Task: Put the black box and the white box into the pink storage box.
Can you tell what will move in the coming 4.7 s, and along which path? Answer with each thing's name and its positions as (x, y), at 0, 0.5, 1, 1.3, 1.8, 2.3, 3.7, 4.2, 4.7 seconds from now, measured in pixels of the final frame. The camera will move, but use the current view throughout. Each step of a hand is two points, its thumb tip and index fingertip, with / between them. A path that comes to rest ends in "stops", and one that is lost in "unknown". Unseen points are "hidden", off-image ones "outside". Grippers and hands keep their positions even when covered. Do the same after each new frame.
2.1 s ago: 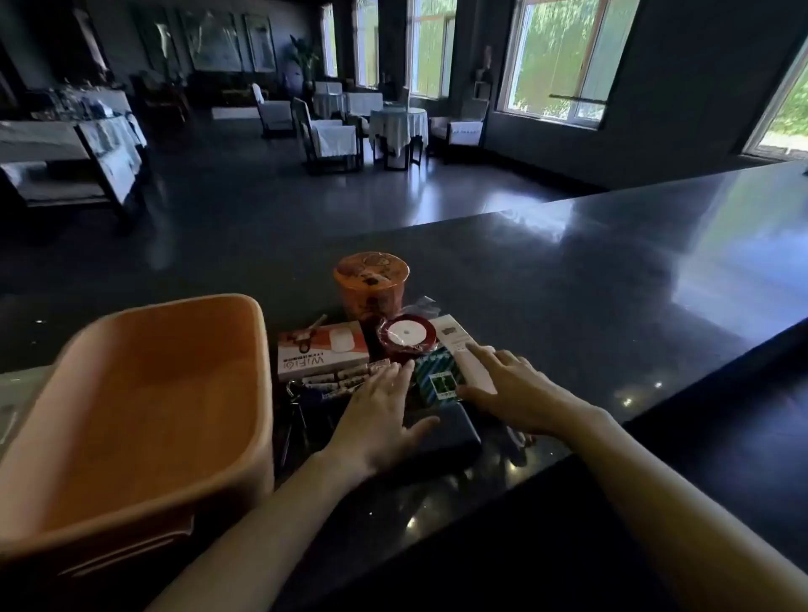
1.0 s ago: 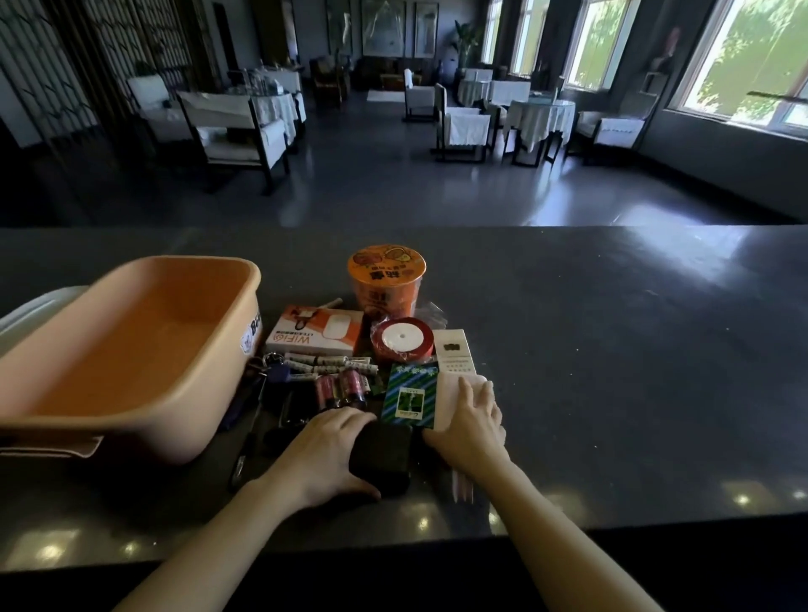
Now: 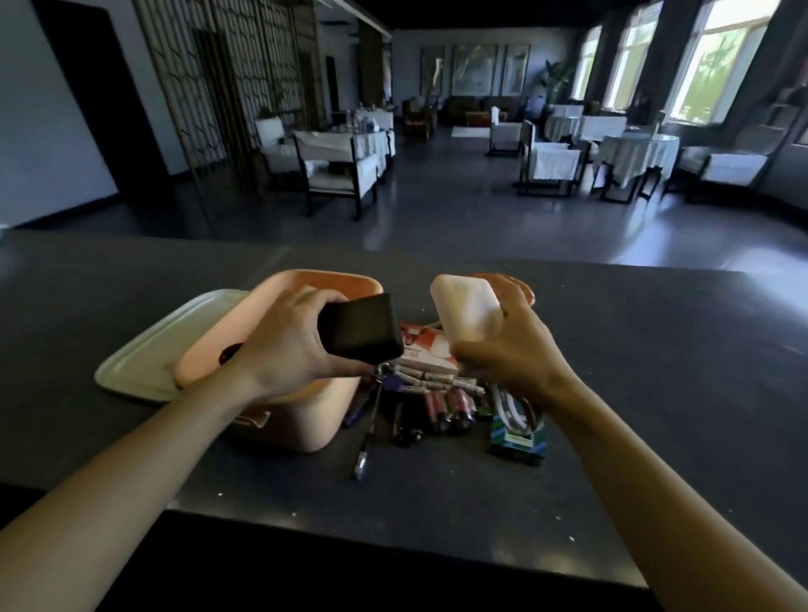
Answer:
black box with strap: (351, 329) (273, 307) (314, 364) (318, 382) (305, 410) (284, 411) (222, 361) stops
white box with cord loop: (467, 312) (335, 268) (341, 281) (340, 272) (330, 269) (324, 274) hidden (256, 371) (227, 354)
left hand: (378, 374)/(351, 300) (278, 337)/(278, 291) (304, 385)/(327, 340) (302, 403)/(332, 352) (287, 425)/(324, 386) (270, 413)/(311, 394) (196, 324)/(228, 290) (193, 314)/(226, 292) (192, 317)/(232, 293)
right hand: (452, 352)/(483, 273) (316, 300)/(354, 228) (322, 306)/(359, 245) (327, 297)/(355, 238) (322, 285)/(348, 241) (316, 289)/(342, 246) unknown

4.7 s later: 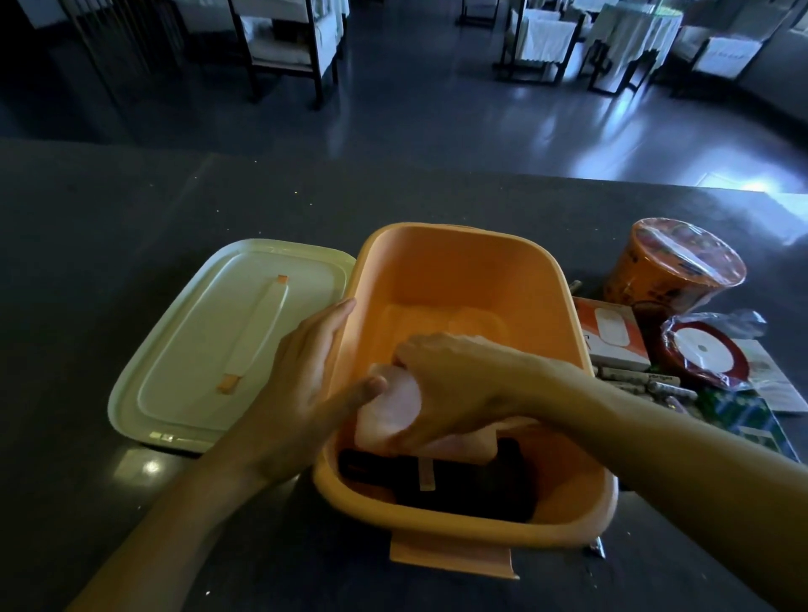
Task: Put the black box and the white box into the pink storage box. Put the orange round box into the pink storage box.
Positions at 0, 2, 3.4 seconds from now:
white box with cord loop: (410, 419) (437, 467) (437, 467)
orange round noodle cup: (677, 265) (677, 265) (564, 171)
left hand: (394, 392)/(373, 293) outside/(705, 275) (739, 193)/(555, 63)
right hand: (374, 443)/(386, 380) (785, 325)/(775, 269) outside/(790, 30)

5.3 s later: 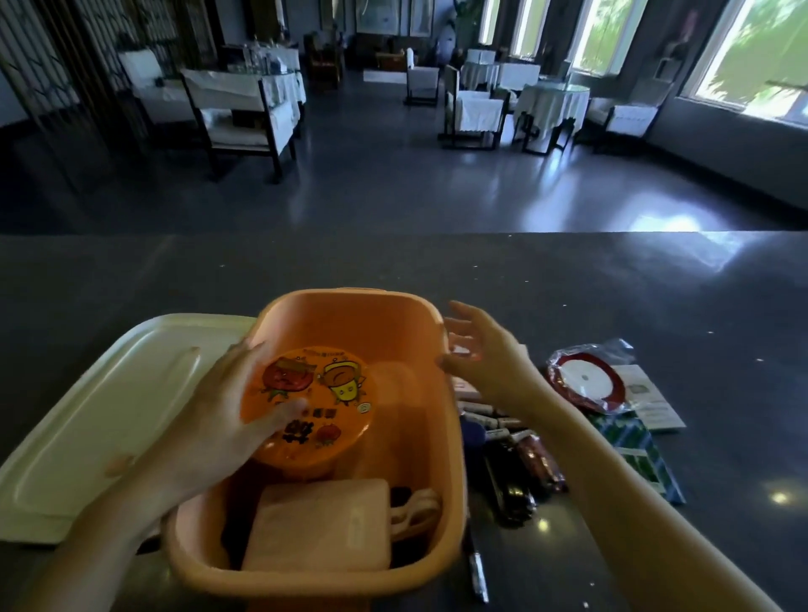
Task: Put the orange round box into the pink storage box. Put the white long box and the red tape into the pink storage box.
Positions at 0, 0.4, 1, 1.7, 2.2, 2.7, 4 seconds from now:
long white and orange box: (467, 385) (467, 385) (472, 375) (470, 261) (430, 407) (457, 399) (408, 385)
red tape roll: (587, 380) (587, 380) (600, 362) (586, 305) (525, 328) (500, 272) (456, 290)
right hand: (433, 355)/(450, 298) (592, 389)/(591, 336) (604, 385)/(600, 331) (592, 333)/(596, 273) (537, 368)/(528, 290) (498, 311)/(525, 232) (449, 312)/(485, 257)

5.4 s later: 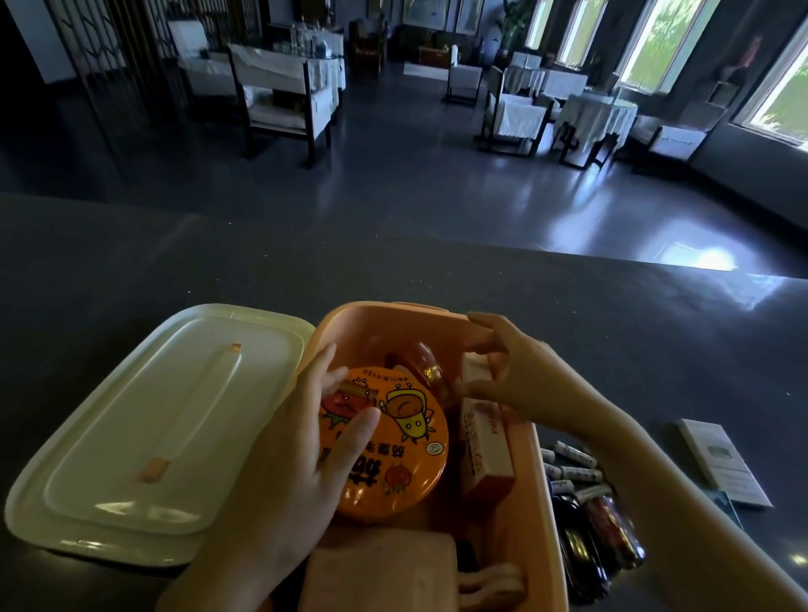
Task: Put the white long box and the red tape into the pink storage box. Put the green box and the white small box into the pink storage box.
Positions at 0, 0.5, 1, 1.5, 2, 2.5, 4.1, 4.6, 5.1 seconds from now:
green striped box: (726, 507) (726, 507) (726, 507) (723, 543) (723, 464) (464, 382) (413, 390) stops
small white box: (725, 462) (725, 462) (725, 462) (714, 449) (734, 410) (576, 337) hidden hidden hidden
right hand: (454, 385)/(462, 307) (576, 392)/(578, 360) (722, 481)/(739, 445) (701, 468)/(725, 422) (736, 432)/(753, 376) (592, 362)/(586, 304) (398, 357)/(380, 341) (398, 320)/(372, 350) (485, 276)/(471, 280)

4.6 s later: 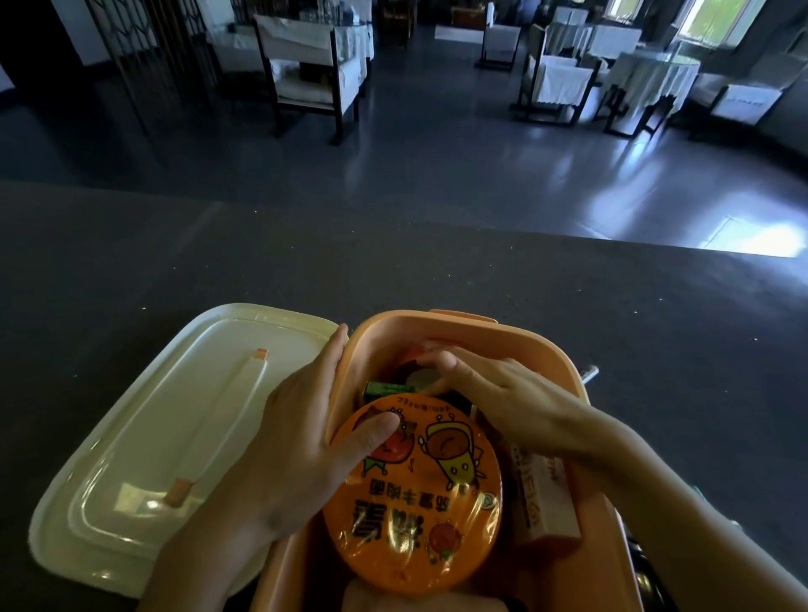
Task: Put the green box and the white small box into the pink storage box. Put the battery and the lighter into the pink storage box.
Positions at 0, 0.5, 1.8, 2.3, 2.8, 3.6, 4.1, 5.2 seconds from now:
pack of large red batteries: (708, 585) (708, 585) (711, 583) (711, 591) (711, 587) outside outside outside
small white battery: (722, 530) (722, 530) (722, 530) (731, 531) (705, 514) (610, 485) (567, 559) hidden
right hand: (447, 350)/(412, 374) (561, 299)/(538, 298) (760, 569)/(731, 501) (746, 586)/(706, 504) (704, 526)/(686, 494) (622, 512)/(613, 480) (574, 593)/(567, 557) (778, 562)/(795, 517)

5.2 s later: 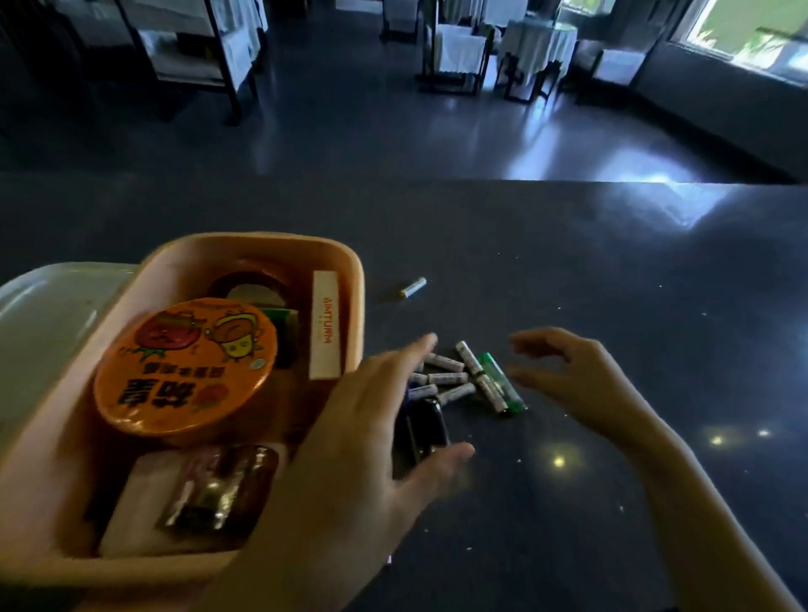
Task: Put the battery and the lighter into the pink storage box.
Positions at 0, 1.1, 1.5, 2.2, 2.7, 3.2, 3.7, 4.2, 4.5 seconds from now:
pair of small white batteries: (491, 392) (490, 395) (496, 394) (443, 379) (428, 373) (423, 379) (425, 380) (399, 339) (230, 386)
small white battery: (468, 357) (468, 357) (480, 354) (461, 348) (450, 351) (446, 363) (459, 356) (445, 281) (311, 360)
small white battery: (443, 362) (443, 362) (443, 362) (443, 362) (443, 362) (443, 370) (452, 362) (431, 285) (290, 365)
left hand: (490, 459)/(454, 332) (515, 410)/(487, 352) (523, 405)/(503, 356) (474, 394)/(444, 343) (459, 386)/(427, 339) (454, 387)/(422, 339) (457, 391)/(428, 344) (452, 371)/(410, 291) (264, 429)/(260, 331)
right hand: (501, 377)/(507, 340) (496, 371)/(480, 329) (483, 355)/(462, 324) (469, 353)/(445, 333) (461, 373)/(412, 340) (457, 383)/(409, 354) (459, 381)/(430, 345) (438, 318)/(407, 264) (281, 402)/(277, 338)

